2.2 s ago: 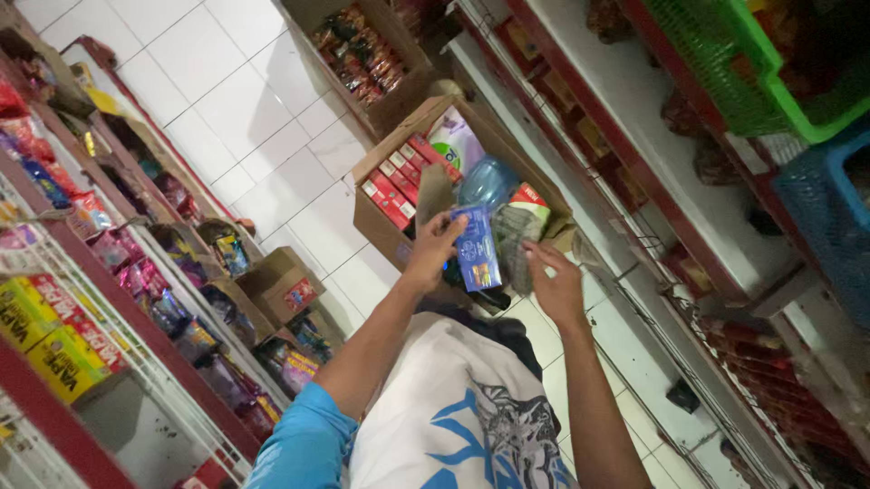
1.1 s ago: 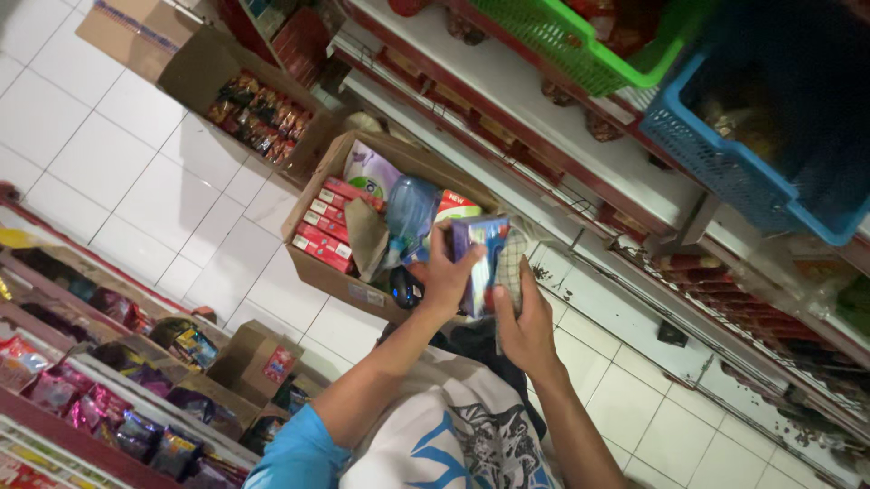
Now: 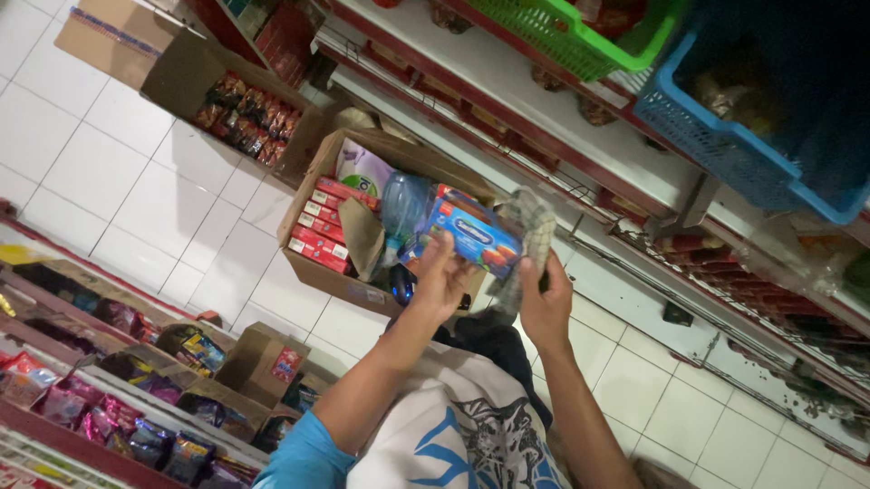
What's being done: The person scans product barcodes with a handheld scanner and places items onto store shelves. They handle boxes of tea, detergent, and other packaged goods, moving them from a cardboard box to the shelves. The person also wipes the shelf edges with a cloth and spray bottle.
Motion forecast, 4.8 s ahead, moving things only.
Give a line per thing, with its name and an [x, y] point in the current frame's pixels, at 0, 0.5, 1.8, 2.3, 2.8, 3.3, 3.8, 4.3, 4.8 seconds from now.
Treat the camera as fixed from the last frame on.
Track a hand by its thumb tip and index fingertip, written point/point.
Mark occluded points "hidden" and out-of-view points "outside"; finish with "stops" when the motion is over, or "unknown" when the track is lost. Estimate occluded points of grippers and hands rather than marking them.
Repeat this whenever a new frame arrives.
blue SariWangi tea box: [470, 235] [330, 241] [370, 250] [376, 243] [437, 234] [691, 288] outside outside outside
grey checked cloth: [527, 238] [456, 222] stops
black handheld barcode scanner: [404, 284] [404, 284] [465, 267] [438, 202] [437, 214] stops
left hand: [445, 231]/[459, 225] [357, 257]/[333, 240] [395, 264]/[360, 236] [402, 263]/[373, 238] [421, 242]/[396, 215] [573, 275]/[582, 240] [761, 310]/[795, 278] [834, 289]/outside [847, 281]/outside
right hand: [528, 263]/[529, 245] [453, 253]/[469, 227] [459, 292]/[465, 285] [439, 239]/[452, 207] [486, 238]/[476, 234] [634, 318]/[656, 300] [842, 333]/[857, 333] outside outside

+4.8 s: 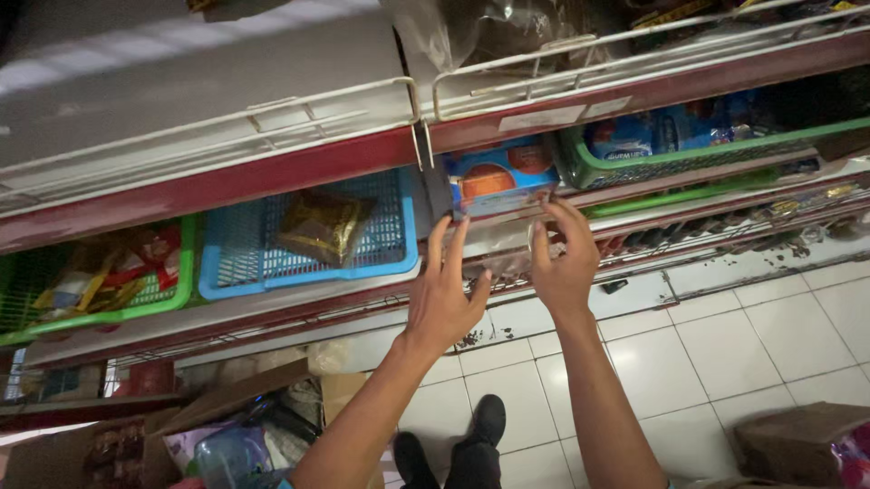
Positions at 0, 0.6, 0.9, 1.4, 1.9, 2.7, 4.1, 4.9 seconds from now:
blue SariWangi tea box: hidden hidden hidden [291, 462] [268, 465] [252, 478] [239, 462] [264, 441]
grey checked cloth: [269, 419] [269, 419] [269, 419] [269, 419] [269, 419] [269, 419] [243, 437] [262, 441]
left hand: [489, 276]/[463, 220] [490, 281]/[462, 216] [433, 335]/[426, 303] [301, 458]/[282, 441] [288, 464]/[263, 448] [287, 460]/[269, 439] [269, 441]/[252, 416] [275, 424]/[285, 404]
right hand: [539, 224]/[549, 203] [526, 229]/[539, 202] [437, 307]/[435, 291] [337, 435]/[331, 413] [323, 452]/[321, 424] [328, 409]/[332, 402] [255, 431]/[249, 380] [282, 430]/[272, 384]

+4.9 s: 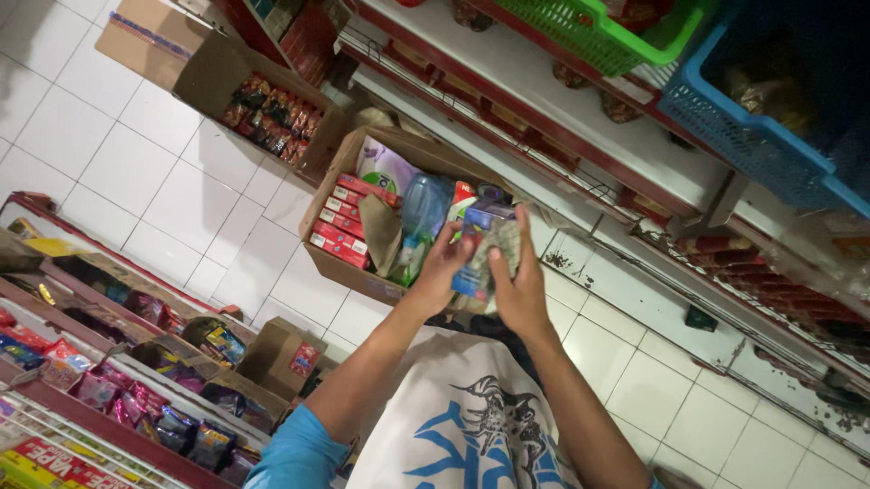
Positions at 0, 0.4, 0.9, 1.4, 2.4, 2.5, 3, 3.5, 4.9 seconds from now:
blue SariWangi tea box: [480, 249] [463, 230] [461, 267] [428, 254] [435, 237] [438, 237] [448, 224] [465, 219] [459, 217]
grey checked cloth: [503, 251] [474, 280] [496, 242] [462, 257] [447, 271] stops
black handheld barcode scanner: [492, 197] [492, 197] [492, 197] [492, 197] [493, 194] [490, 193] [513, 212] [508, 264] [508, 264]
left hand: [470, 239]/[475, 228] [453, 227]/[461, 222] [458, 288]/[462, 240] [434, 243]/[428, 224] [442, 225]/[429, 205] [436, 222]/[427, 204] [450, 250]/[437, 204] [470, 240]/[469, 199] [457, 241]/[459, 202]
right hand: [494, 252]/[522, 209] [474, 296]/[498, 231] [492, 283]/[483, 241] [475, 258]/[480, 242] [474, 218]/[500, 225] [472, 215]/[500, 216] [504, 248]/[510, 235] [492, 290]/[498, 270] [493, 291]/[501, 275]

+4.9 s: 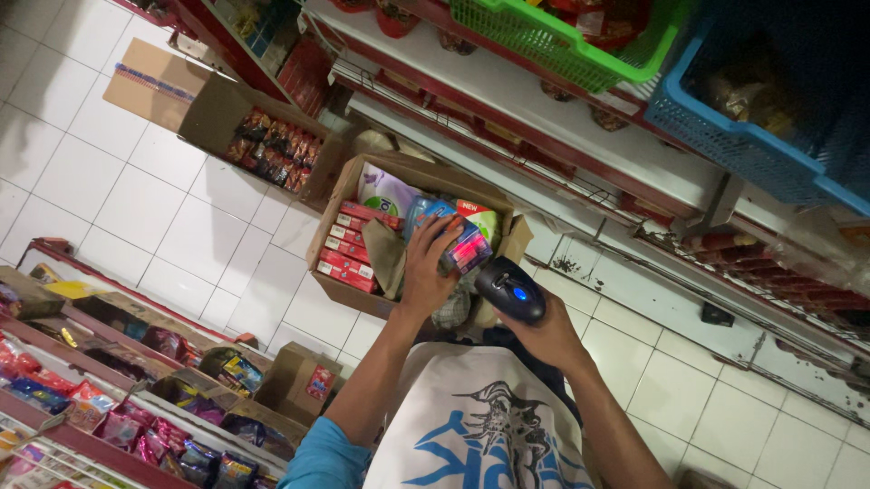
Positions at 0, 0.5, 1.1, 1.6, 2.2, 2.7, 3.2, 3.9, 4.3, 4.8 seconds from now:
blue SariWangi tea box: [459, 242] [503, 277] [502, 270] [498, 263] [473, 240] [469, 235] [423, 248] [445, 245] [477, 247] [657, 274]
black handheld barcode scanner: [510, 289] [549, 259] [550, 257] [554, 264] [526, 301] [525, 297] [501, 235] [479, 207] stops
left hand: [460, 265]/[459, 228] [485, 300]/[489, 251] [497, 297]/[507, 272] [505, 292]/[505, 269] [474, 268]/[474, 252] [471, 269]/[472, 253] [435, 261]/[412, 246] [440, 249]/[423, 234] [476, 247]/[458, 228] [612, 270]/[612, 241]
right hand: [499, 313]/[506, 296] [517, 280]/[529, 259] [521, 274]/[528, 265] [517, 273]/[531, 259] [510, 322]/[522, 308] [509, 317]/[521, 307] [490, 252]/[493, 251] [480, 262]/[483, 242] [511, 267]/[502, 262] [680, 311]/[701, 295]

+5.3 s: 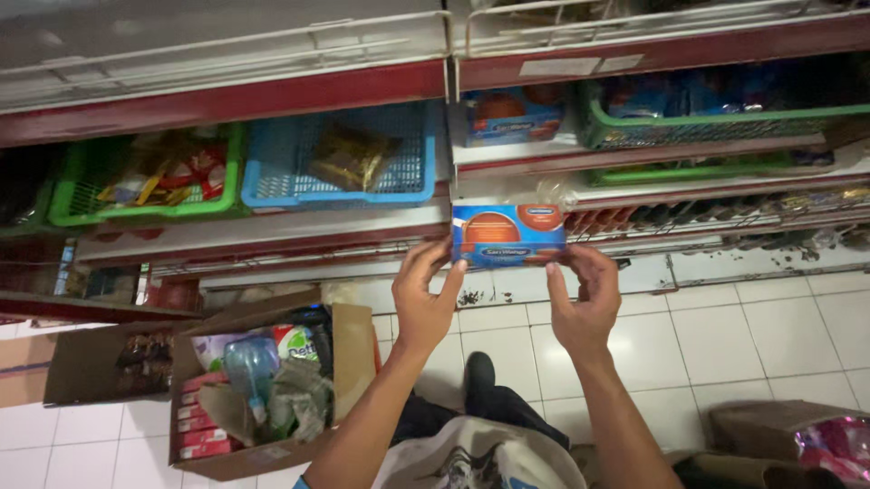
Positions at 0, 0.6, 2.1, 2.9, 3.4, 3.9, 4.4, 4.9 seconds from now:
blue SariWangi tea box: [508, 235] [550, 101] hidden hidden hidden hidden hidden hidden
grey checked cloth: [299, 397] [299, 397] [299, 397] [295, 378] [275, 371] [285, 352] [301, 339] [310, 334]
translucent blue spray bottle: [253, 367] [253, 367] [253, 367] [253, 367] [268, 333] [218, 327] [228, 311] [239, 297]
olive-khaki cloth: [228, 410] [228, 410] [228, 410] [228, 410] [241, 367] [202, 348] [211, 359] [245, 343]
left hand: [460, 263]/[450, 239] [511, 162]/[511, 142] [396, 283]/[383, 270] [318, 358]/[319, 352] [283, 380]/[276, 380] [221, 365]/[220, 367] [269, 340]/[247, 332] [321, 328]/[293, 315]
right hand: [550, 267]/[575, 249] [587, 137]/[593, 129] [419, 261]/[415, 254] [331, 364]/[322, 349] [312, 357]/[319, 336] [321, 341]/[328, 325] [333, 329]/[343, 313] [343, 328]/[354, 316]

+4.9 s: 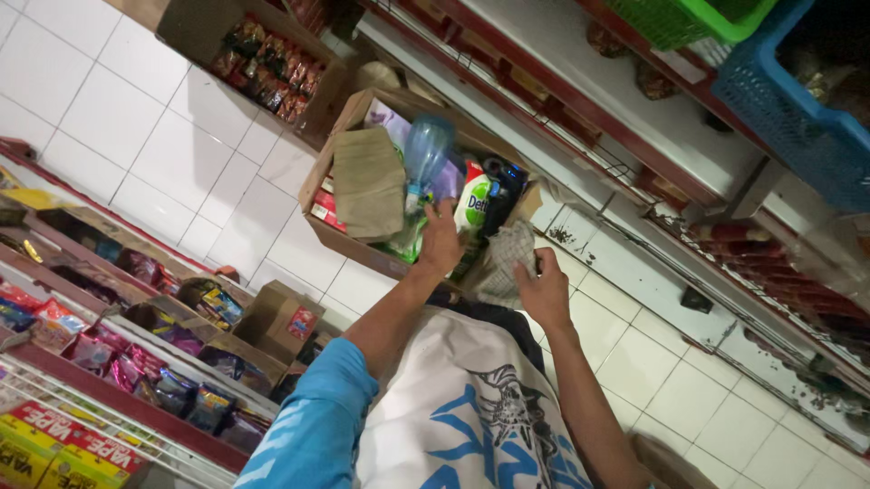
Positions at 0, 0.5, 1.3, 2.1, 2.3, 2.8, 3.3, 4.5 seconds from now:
grey checked cloth: [507, 258] [509, 258] [541, 240] [568, 174] [556, 171] [539, 245] [530, 238] hidden
green and white Dettol pouch: [473, 201] [478, 202] [476, 207] [504, 229] [508, 236] [471, 218] [467, 214] [478, 217]
left hand: [465, 231]/[451, 200] [469, 214]/[461, 216] [448, 224]/[445, 228] [472, 224]/[480, 227] [486, 228]/[492, 229] [432, 211]/[442, 212] [431, 204]/[436, 213] [354, 231]/[352, 207]
right hand: [516, 264]/[531, 259] [514, 262]/[529, 255] [548, 242]/[553, 228] [539, 232]/[555, 192] [525, 229]/[536, 188] [546, 247]/[546, 237] [532, 230]/[537, 217] [431, 237]/[430, 214]

